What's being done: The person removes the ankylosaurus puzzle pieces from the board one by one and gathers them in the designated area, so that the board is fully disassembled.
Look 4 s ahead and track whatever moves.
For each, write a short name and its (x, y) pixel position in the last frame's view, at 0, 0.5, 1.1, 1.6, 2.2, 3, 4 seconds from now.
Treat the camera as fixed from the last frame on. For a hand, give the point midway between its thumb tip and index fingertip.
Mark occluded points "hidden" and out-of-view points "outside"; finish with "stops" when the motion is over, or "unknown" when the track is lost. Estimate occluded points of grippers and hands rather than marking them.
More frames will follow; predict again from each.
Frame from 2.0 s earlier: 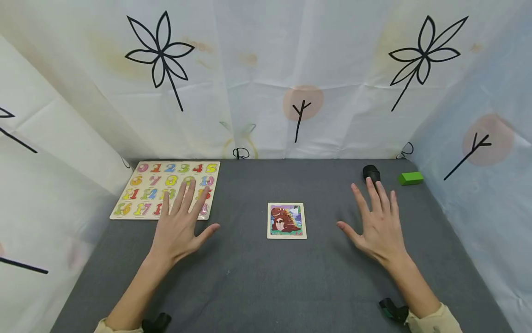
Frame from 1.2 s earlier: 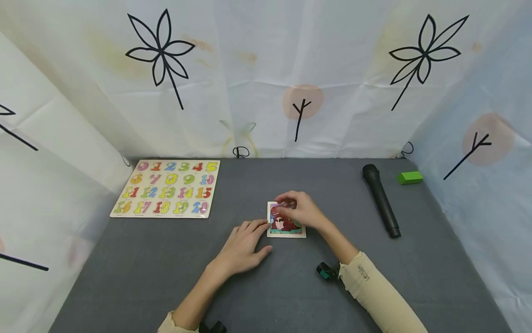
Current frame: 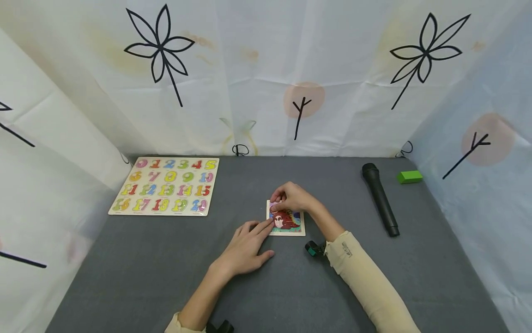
pink and red corner puzzle piece: (274, 206) (274, 205) (274, 205) (276, 204) (294, 200) (319, 197) (315, 198)
right hand: (271, 207) (270, 207) (271, 207) (272, 205) (291, 197) (317, 194) (313, 195)

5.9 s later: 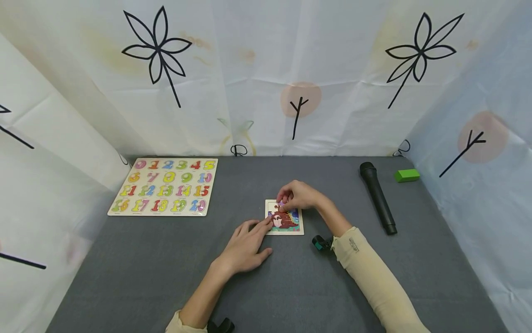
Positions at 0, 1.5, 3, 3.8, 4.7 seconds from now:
pink and red edge puzzle piece: (283, 203) (286, 203) (325, 198) stops
right hand: (279, 208) (281, 203) (324, 197) stops

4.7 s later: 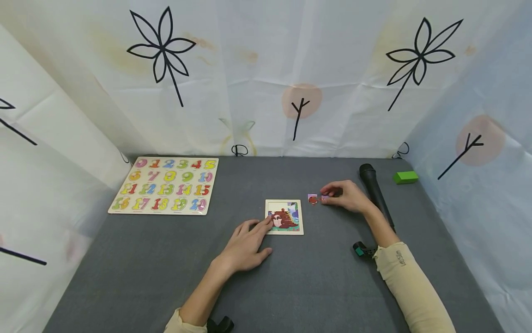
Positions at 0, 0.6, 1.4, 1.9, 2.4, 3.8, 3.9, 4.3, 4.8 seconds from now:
right hand: (321, 199) (294, 206) (288, 208) stops

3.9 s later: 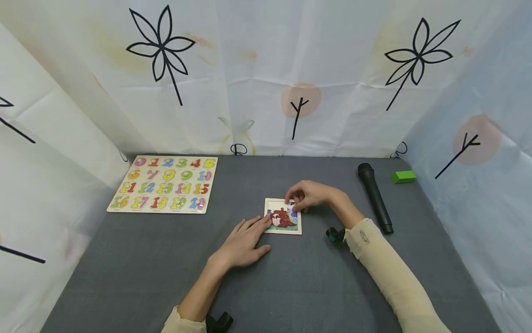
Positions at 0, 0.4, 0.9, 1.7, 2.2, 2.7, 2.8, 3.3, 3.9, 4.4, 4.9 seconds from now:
purple and white corner puzzle piece: (292, 205) (292, 205) (291, 205) (293, 206) (293, 206) (292, 205) (293, 205) (293, 204) (292, 204) (290, 206) (312, 194)
right hand: (288, 209) (289, 209) (288, 209) (294, 207) (292, 207) (289, 209) (289, 209) (290, 208) (290, 209) (288, 208) (311, 191)

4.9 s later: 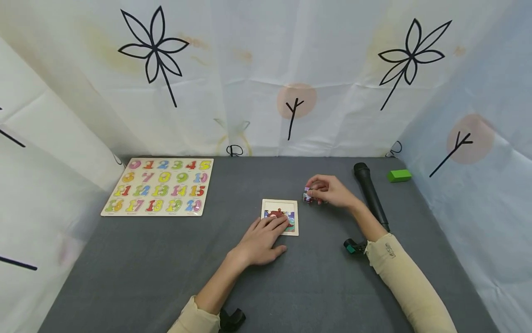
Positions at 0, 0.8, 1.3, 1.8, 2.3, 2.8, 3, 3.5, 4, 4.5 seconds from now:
purple and white corner puzzle piece: (308, 194) (336, 198) stops
left hand: (287, 235) (287, 235) (287, 233) (274, 231) (266, 242) stops
right hand: (307, 191) (335, 195) (334, 197) (331, 195) (280, 211) (270, 211) (266, 213) (264, 216) stops

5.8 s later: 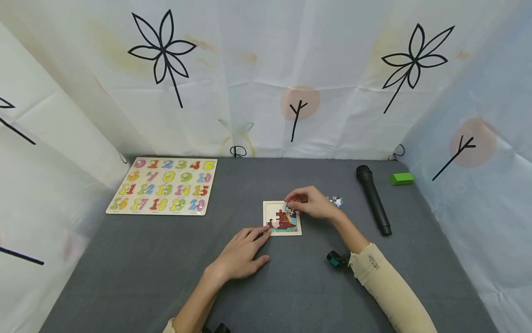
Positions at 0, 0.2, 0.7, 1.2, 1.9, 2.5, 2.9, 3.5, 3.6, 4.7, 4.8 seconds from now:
blue and red edge puzzle piece: (290, 208) (303, 207) (312, 213) (311, 213) (312, 215) (313, 216) (313, 216) (313, 216) (313, 216) hidden hidden
right hand: (286, 205) (299, 204) (308, 211) (307, 210) (277, 214) (277, 217) (276, 217) (276, 217) (276, 217) (282, 219) (283, 219)

